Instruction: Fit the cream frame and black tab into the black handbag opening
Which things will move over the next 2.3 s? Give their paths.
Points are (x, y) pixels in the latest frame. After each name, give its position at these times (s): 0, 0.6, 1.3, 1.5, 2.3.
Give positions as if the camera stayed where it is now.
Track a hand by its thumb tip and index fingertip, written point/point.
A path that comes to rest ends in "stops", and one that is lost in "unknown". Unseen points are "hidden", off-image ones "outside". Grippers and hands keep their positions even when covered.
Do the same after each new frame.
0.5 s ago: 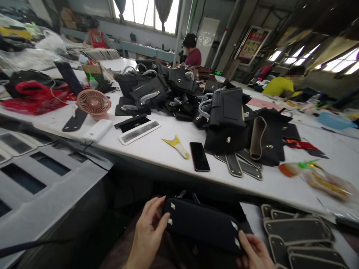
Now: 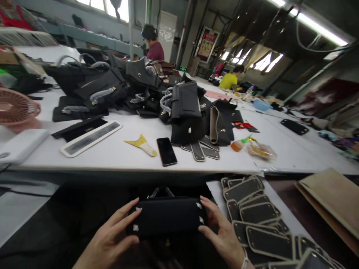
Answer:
left hand: (135, 234)/(141, 210) (135, 231)/(144, 208) (131, 229)/(141, 211) (131, 225)/(141, 211) (133, 212)/(135, 201)
right hand: (202, 223)/(201, 203) (200, 224)/(197, 201) (204, 216)/(200, 201) (203, 215)/(199, 201) (202, 204)/(201, 199)

